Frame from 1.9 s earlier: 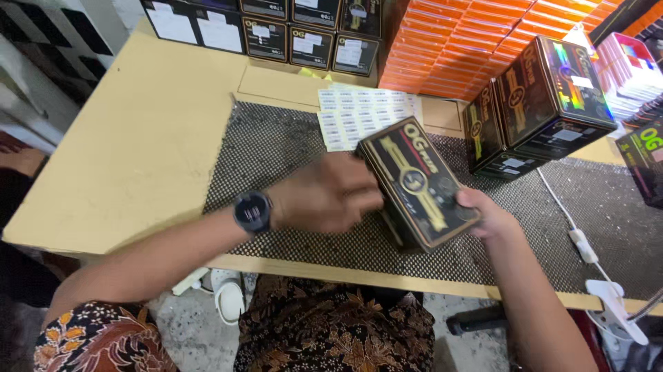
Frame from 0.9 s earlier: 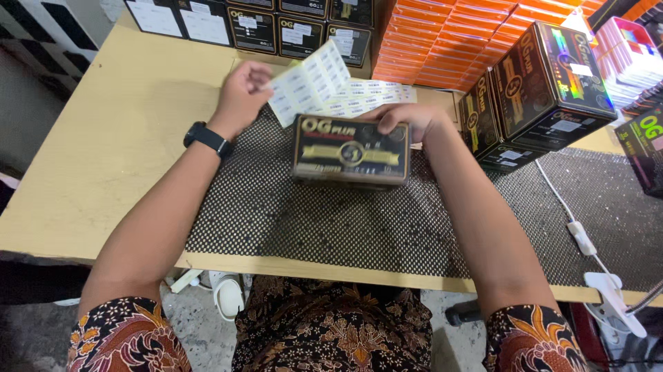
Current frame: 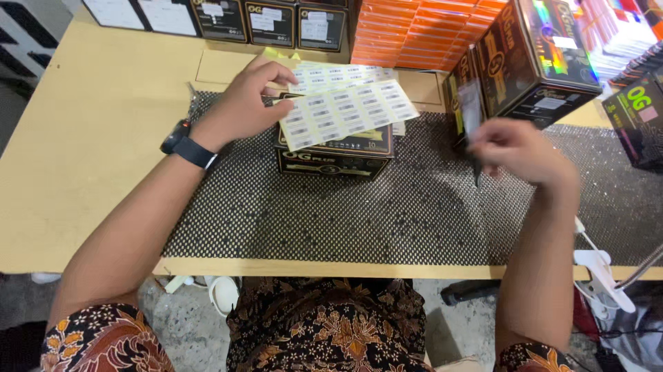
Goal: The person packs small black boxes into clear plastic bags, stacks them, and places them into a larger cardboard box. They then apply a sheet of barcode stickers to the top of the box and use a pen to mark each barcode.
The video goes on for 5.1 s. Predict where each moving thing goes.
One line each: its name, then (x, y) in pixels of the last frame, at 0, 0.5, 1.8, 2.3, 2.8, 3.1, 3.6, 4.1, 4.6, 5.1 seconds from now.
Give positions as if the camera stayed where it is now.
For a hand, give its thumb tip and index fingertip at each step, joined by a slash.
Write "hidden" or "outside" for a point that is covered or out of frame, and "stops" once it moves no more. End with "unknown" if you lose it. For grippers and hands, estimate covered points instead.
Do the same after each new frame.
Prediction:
barcode sticker sheet: (347, 114) (326, 173) (306, 143) (325, 138) (332, 140) stops
ballpoint pen: (473, 134) (396, 102) (431, 107) (383, 80) (355, 86) stops
left hand: (290, 107)/(296, 93) (296, 129)/(296, 121) (262, 106)/(254, 103) (285, 126)/(285, 116) (284, 125)/(287, 112) (284, 124)/(285, 112) (294, 130)/(272, 130) stops
right hand: (478, 156)/(473, 157) (340, 130)/(347, 123) (361, 89)/(343, 94) (312, 106)/(309, 127) (299, 132)/(298, 123) (301, 129)/(300, 120) (305, 127)/(304, 119) (303, 128)/(302, 120) (302, 123)/(308, 124) (305, 125)/(308, 125)

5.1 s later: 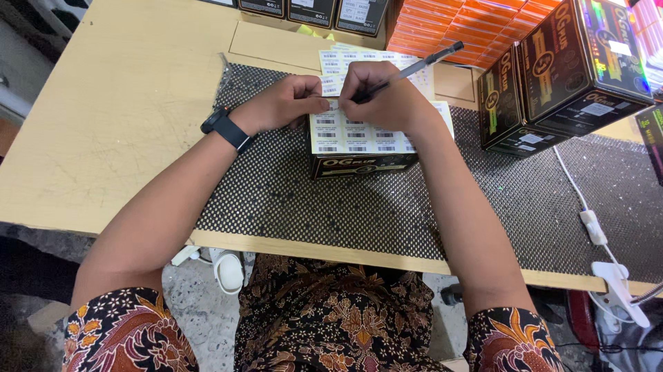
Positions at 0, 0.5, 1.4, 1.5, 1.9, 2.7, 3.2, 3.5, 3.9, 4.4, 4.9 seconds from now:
barcode sticker sheet: (378, 126) (364, 127) (361, 129) (362, 129) (361, 129) (366, 129) (366, 129) (367, 128) (367, 129) (348, 145) (329, 142)
ballpoint pen: (401, 75) (424, 65) (416, 72) (417, 69) (416, 69) (441, 62) (441, 64) (443, 62) (442, 64) (432, 65) (431, 65)
left hand: (331, 109)/(313, 113) (318, 113)/(312, 114) (323, 115)/(306, 114) (322, 115)/(304, 112) (322, 114)/(305, 113) (319, 115)/(304, 112) (319, 115)/(305, 113) (319, 115)/(303, 112) (319, 115)/(302, 113) (303, 85)/(314, 105) (312, 121)/(317, 110)
right hand: (345, 109)/(350, 109) (360, 107)/(367, 107) (357, 110)/(361, 111) (357, 110)/(362, 110) (359, 110)/(363, 110) (380, 108)/(388, 106) (382, 107)/(386, 107) (383, 108)/(388, 108) (382, 110)/(388, 108) (367, 118)/(374, 116) (369, 117)/(377, 116)

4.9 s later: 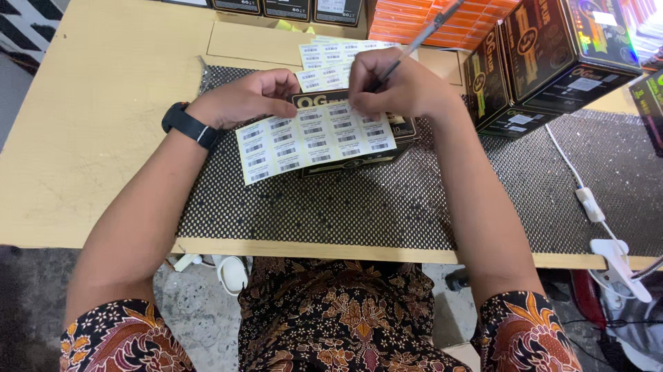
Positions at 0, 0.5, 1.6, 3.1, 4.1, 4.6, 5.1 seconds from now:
barcode sticker sheet: (315, 137) (315, 136) (316, 135) (318, 135) (319, 134) (342, 135) (367, 121)
ballpoint pen: (410, 50) (410, 54) (411, 53) (437, 46) (439, 42) (393, 73) (394, 66)
left hand: (296, 117)/(301, 105) (298, 117)/(302, 105) (297, 117)/(300, 105) (298, 116)/(299, 107) (298, 116)/(301, 105) (324, 110)/(316, 105) (322, 130)/(323, 100)
right hand: (353, 108)/(360, 107) (352, 106)/(358, 105) (355, 107)/(360, 106) (383, 102)/(386, 97) (385, 103)/(389, 97) (317, 135)/(318, 124) (332, 125)/(333, 114)

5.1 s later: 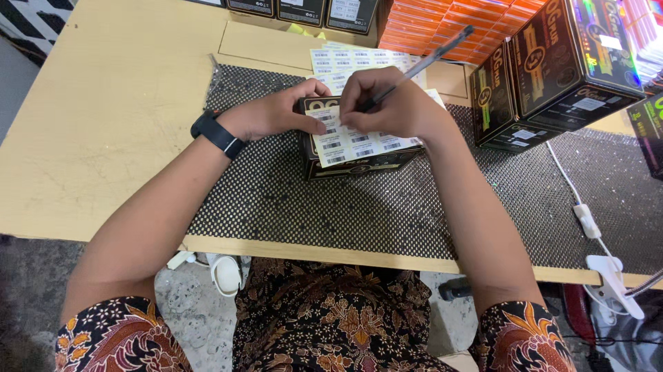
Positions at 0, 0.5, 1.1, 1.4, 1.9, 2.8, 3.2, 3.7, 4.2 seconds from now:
ballpoint pen: (407, 76) (401, 80) (401, 82) (401, 82) (427, 72) (427, 71) (426, 74) (450, 58) (430, 67)
left hand: (331, 134)/(333, 105) (329, 135)/(341, 109) (329, 135)/(341, 113) (329, 136)/(341, 110) (324, 135)/(335, 104) (322, 135)/(336, 106) (324, 135)/(335, 106) (318, 134)/(333, 107) (327, 124)/(334, 110)
right hand: (342, 130)/(344, 120) (340, 132)/(343, 124) (341, 132)/(345, 125) (343, 133)/(344, 125) (366, 123)/(374, 120) (366, 125)/(368, 118) (366, 126)/(367, 119) (390, 114)/(396, 105) (369, 123)/(373, 116)

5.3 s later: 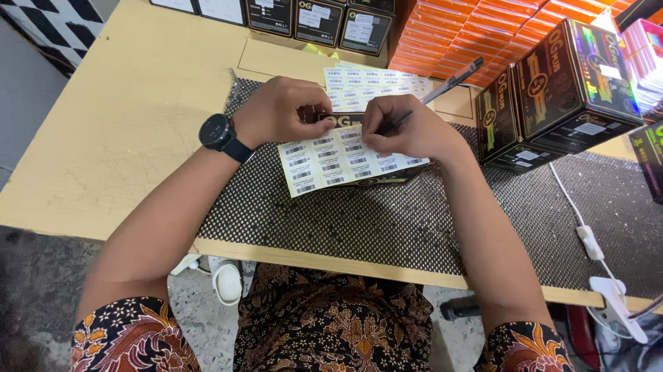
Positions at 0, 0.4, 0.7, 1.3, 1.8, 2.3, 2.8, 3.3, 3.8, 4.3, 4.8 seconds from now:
barcode sticker sheet: (352, 155) (351, 156) (352, 156) (353, 156) (352, 156) (344, 150) (346, 151) (345, 150) (346, 151) (334, 156) (323, 158)
ballpoint pen: (425, 101) (423, 101) (422, 100) (422, 101) (423, 101) (453, 88) (443, 92) (442, 89) (442, 91) (433, 94) (441, 94)
left hand: (333, 125)/(329, 121) (332, 126)/(327, 120) (332, 125)/(331, 120) (333, 125)/(331, 119) (337, 135)/(330, 118) (325, 134)/(322, 121) (325, 135)/(324, 121) (327, 136)/(323, 122) (327, 135)/(323, 122) (329, 126)/(340, 118) (326, 143)/(349, 111)
right hand: (364, 147)/(367, 141) (366, 148)/(369, 140) (364, 149)/(368, 141) (363, 151)/(369, 145) (364, 147)/(368, 141) (391, 136)/(399, 136) (385, 135)/(395, 134) (384, 134)/(391, 132) (386, 135)/(393, 133) (375, 145)/(377, 138) (379, 143)/(382, 133)

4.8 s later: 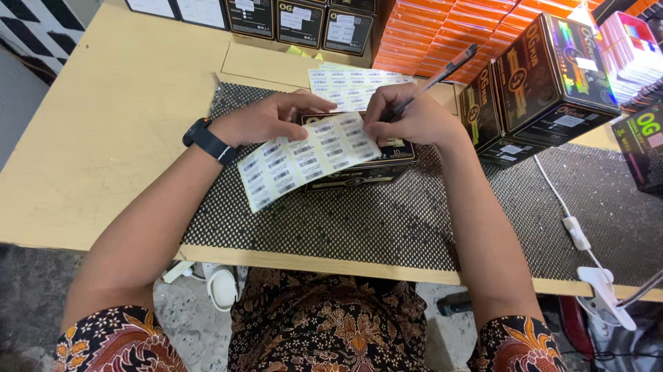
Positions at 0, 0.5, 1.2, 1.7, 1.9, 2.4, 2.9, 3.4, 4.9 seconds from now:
barcode sticker sheet: (308, 157) (307, 157) (306, 156) (308, 155) (308, 155) (316, 156) (342, 147) (367, 137) (368, 137)
ballpoint pen: (422, 89) (423, 89) (418, 89) (419, 89) (419, 87) (430, 79) (406, 98) (398, 104) (391, 109)
left hand: (310, 141)/(333, 109) (302, 143)/(335, 136) (299, 143)/(335, 136) (300, 141)/(335, 135) (299, 141)/(334, 135) (312, 145)/(340, 127) (324, 131)/(340, 104) (326, 143)/(341, 102) (321, 147)/(336, 117)
right hand: (363, 140)/(366, 130) (364, 130)/(366, 120) (362, 133)/(363, 124) (361, 134)/(364, 125) (362, 134)/(366, 125) (367, 123)/(376, 115) (351, 149)/(353, 142) (336, 156)/(341, 147) (333, 154)/(337, 147)

